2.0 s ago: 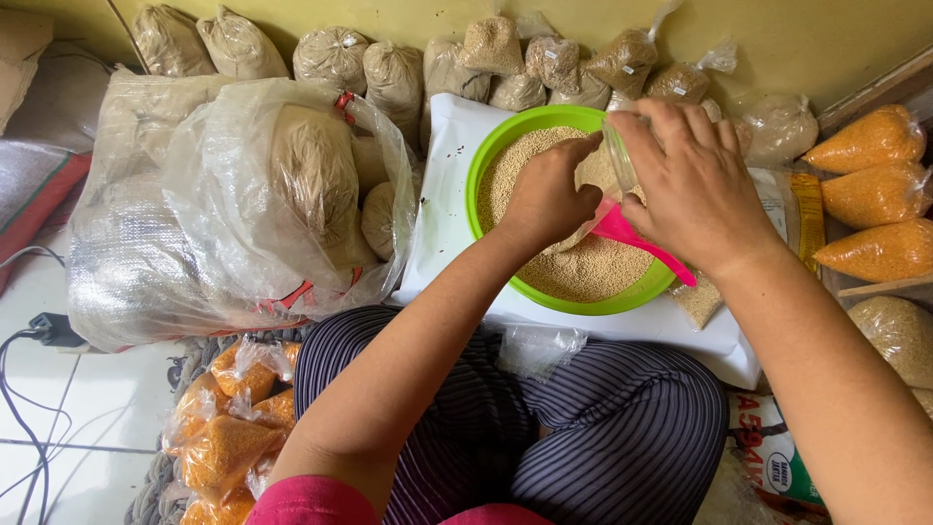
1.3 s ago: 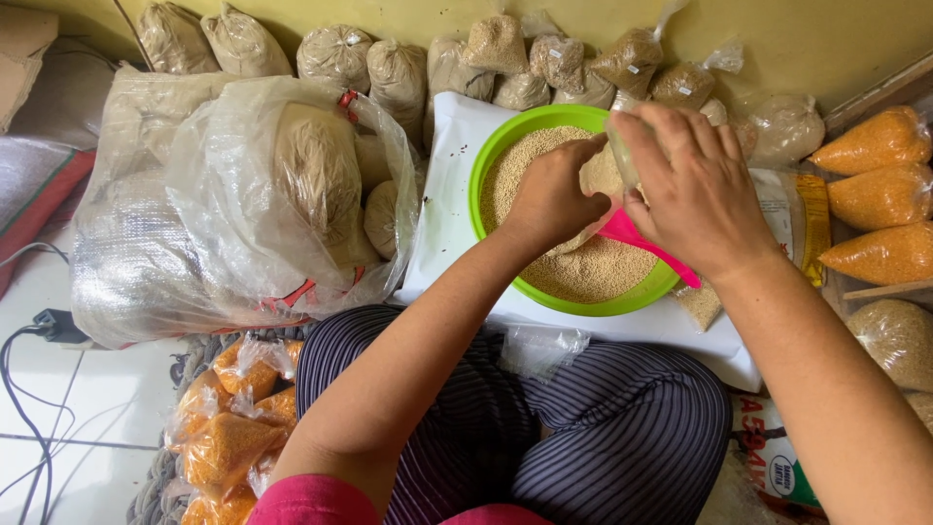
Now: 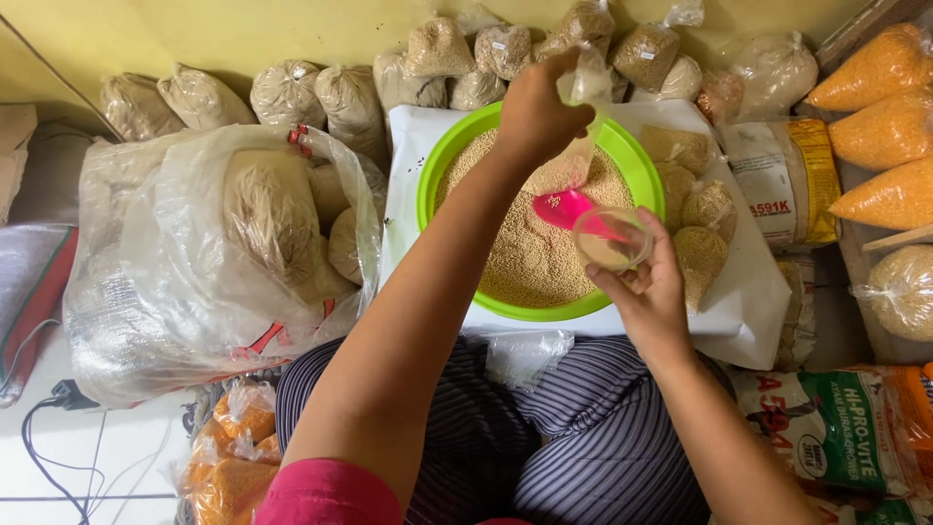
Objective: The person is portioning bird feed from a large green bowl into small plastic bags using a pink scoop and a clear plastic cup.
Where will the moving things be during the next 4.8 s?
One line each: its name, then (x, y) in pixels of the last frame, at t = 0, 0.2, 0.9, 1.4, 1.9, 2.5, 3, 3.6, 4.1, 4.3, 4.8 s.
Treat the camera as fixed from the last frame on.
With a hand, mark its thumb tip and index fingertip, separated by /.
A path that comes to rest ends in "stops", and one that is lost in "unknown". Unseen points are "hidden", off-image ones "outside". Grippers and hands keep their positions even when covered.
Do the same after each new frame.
pink plastic scoop: (569, 210) (569, 210) (569, 210) (590, 233) (560, 248) (546, 209) (544, 207) (537, 203) (577, 238) (555, 257) (563, 221)
clear plastic cup: (612, 239) (607, 245) (508, 232) (499, 227) (502, 223) (515, 231) (515, 237) (513, 235) (504, 227) (505, 229) (518, 236)
small open clear bag of feed: (571, 143) (569, 154) (574, 163) stops
left hand: (581, 116)/(574, 51) (594, 119)/(569, 63) (531, 266)/(514, 202) (523, 254)/(486, 198) (517, 253)/(478, 196) (518, 260)/(491, 203) (522, 268)/(496, 210) (522, 266)/(495, 207) (516, 253)/(485, 197) (515, 257)/(488, 199) (526, 260)/(495, 208)
right hand: (591, 275)/(635, 210) (588, 279)/(624, 219) (573, 233)/(570, 209) (630, 256)/(633, 238) (583, 270)/(596, 257) (582, 247)/(588, 222) (586, 247)/(587, 220) (584, 242)/(577, 214) (602, 266)/(600, 253) (577, 275)/(571, 262) (602, 260)/(610, 234)

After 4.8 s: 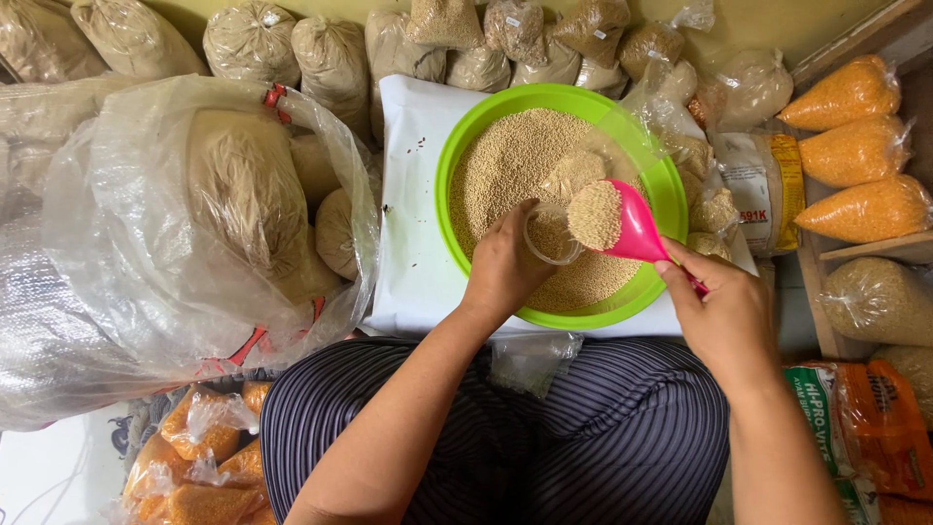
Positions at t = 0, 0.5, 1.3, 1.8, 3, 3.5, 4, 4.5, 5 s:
pink plastic scoop: (624, 225) (617, 212) (614, 209) (596, 261) (613, 217) (628, 217) (602, 252) (615, 229) (621, 222)
right hand: (666, 271)/(671, 243) (666, 260)/(663, 230) (667, 257)/(666, 225) (624, 278)/(610, 270) (666, 268)/(661, 237) (681, 264)/(684, 235) (634, 285)/(625, 271) (669, 279)/(664, 251) (676, 272)/(673, 244)

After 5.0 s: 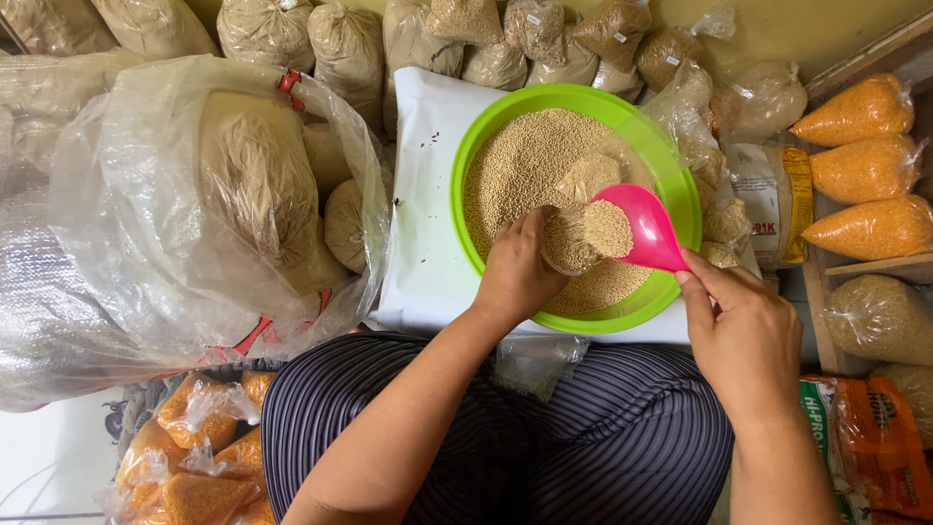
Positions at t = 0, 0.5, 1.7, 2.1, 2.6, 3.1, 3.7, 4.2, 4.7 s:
pink plastic scoop: (639, 229) (648, 226) (642, 258) (623, 234) (637, 225) (610, 245) (611, 243) (624, 228) (639, 230)
left hand: (559, 273)/(548, 211) (559, 274)/(549, 211) (567, 276)/(546, 210) (564, 276)/(546, 213) (568, 279)/(550, 210) (565, 274)/(549, 205) (571, 283)/(560, 219) (579, 293)/(567, 244) (564, 296)/(567, 229)
right hand: (691, 281)/(690, 253) (698, 277)/(700, 250) (684, 295)/(680, 278) (671, 279)/(670, 250) (691, 285)/(691, 253) (666, 305)/(661, 267) (662, 301)/(659, 269) (667, 286)/(665, 255) (687, 290)/(686, 259)

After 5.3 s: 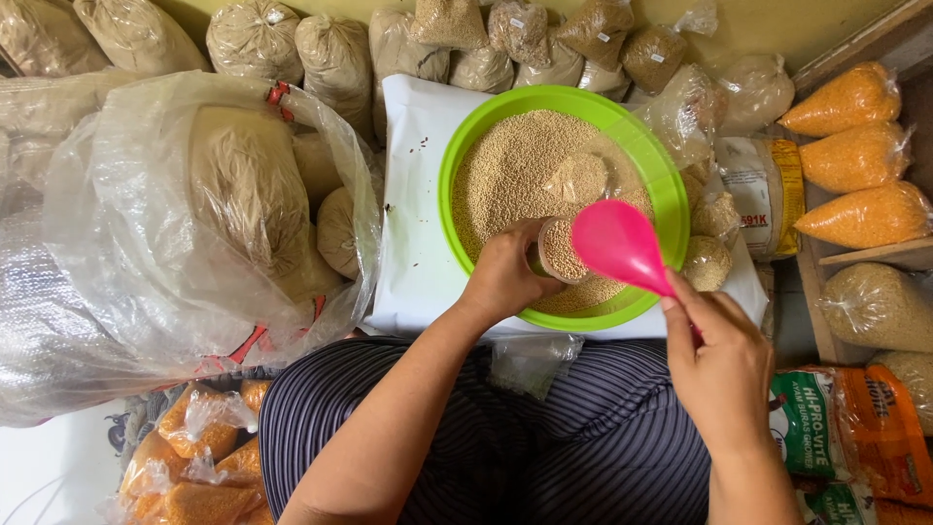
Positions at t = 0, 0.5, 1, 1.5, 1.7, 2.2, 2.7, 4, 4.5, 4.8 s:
pink plastic scoop: (620, 245) (599, 243) (598, 232) (614, 253) (640, 236) (608, 231) (620, 251) (642, 265) stops
clear plastic cup: (564, 251) (564, 256) (565, 257) (560, 250) (563, 250) (565, 253) (562, 246) (569, 249) (669, 248) (810, 156)
left hand: (556, 292)/(557, 224) (558, 294)/(554, 231) (559, 298)/(557, 228) (560, 294)/(552, 220) (558, 291)/(550, 221) (565, 293)/(557, 234) (568, 287)/(555, 221) (578, 291)/(554, 224) (661, 227)/(626, 163) (737, 131)/(686, 115)
right hand: (673, 303)/(665, 271) (650, 303)/(644, 265) (652, 294)/(645, 254) (663, 310)/(661, 277) (687, 300)/(689, 264) (655, 287)/(654, 254) (654, 290)/(650, 264) (636, 256)/(587, 225) (718, 260)/(690, 223) (861, 180)/(829, 131)

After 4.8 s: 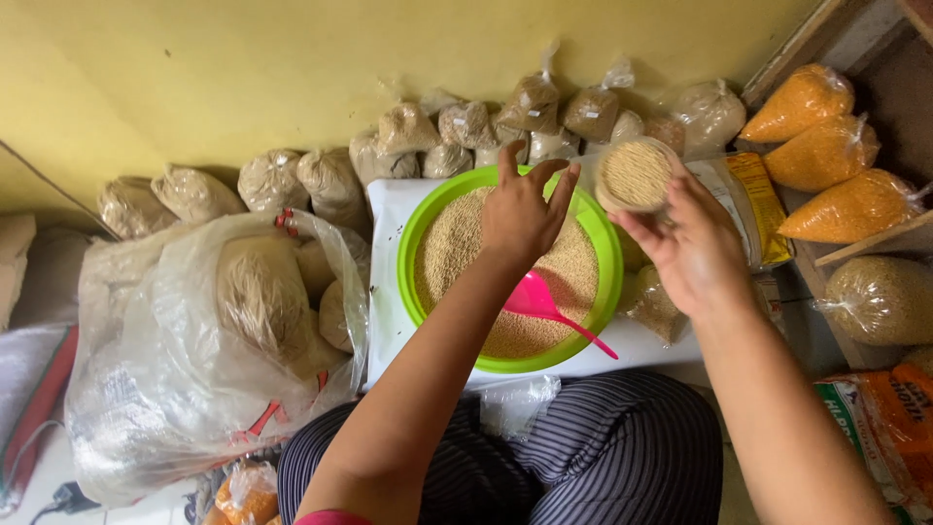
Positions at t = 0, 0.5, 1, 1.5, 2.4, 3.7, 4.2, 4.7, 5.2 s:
pink plastic scoop: (535, 298) (535, 298) (535, 298) (535, 298) (535, 298) (535, 298) (535, 298) (498, 263) (535, 281)
clear plastic cup: (637, 176) (609, 146) (588, 151) (577, 150) (570, 148) (596, 199) (495, 279) (445, 261) (464, 266)
small open clear bag of feed: (563, 213) (542, 221) (540, 221) (540, 220) (532, 221) stops
left hand: (577, 171)/(557, 165) (545, 184)/(555, 148) (537, 185)/(551, 148) (537, 191)/(548, 150) (530, 187)/(537, 150) (538, 171)/(520, 148) (504, 309)/(479, 255) (470, 278)/(424, 247) (485, 289)/(444, 252)
right hand: (673, 187)/(656, 151) (641, 140)/(636, 110) (614, 147)/(611, 119) (596, 148)/(596, 121) (561, 149)/(558, 115) (627, 206)/(615, 178) (538, 285)/(535, 268) (532, 280)/(533, 268) (583, 291)/(573, 280)

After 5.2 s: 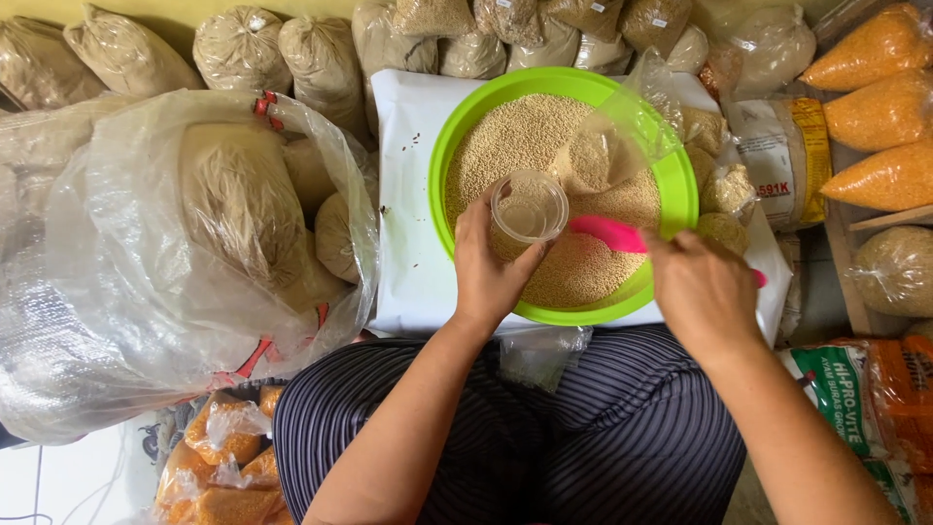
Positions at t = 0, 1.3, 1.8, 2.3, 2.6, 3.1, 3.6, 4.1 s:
pink plastic scoop: (612, 235) (602, 216) (600, 211) (592, 254) (626, 219) (602, 199) (606, 198) (587, 248)
clear plastic cup: (528, 209) (555, 232) (548, 231) (541, 226) (540, 229) (545, 229) (539, 228) (532, 226)
left hand: (551, 239)/(504, 186) (560, 266)/(520, 209) (554, 262)/(519, 206) (551, 253)/(516, 197) (555, 255)/(514, 200) (552, 259)/(512, 202) (549, 259)/(509, 200) (545, 250)/(504, 198)
right hand: (661, 251)/(643, 235) (663, 258)/(652, 228) (660, 255)/(655, 219) (623, 269)/(611, 267) (686, 251)/(682, 237) (665, 238)/(658, 214) (670, 234)/(668, 210) (619, 264)/(605, 254)

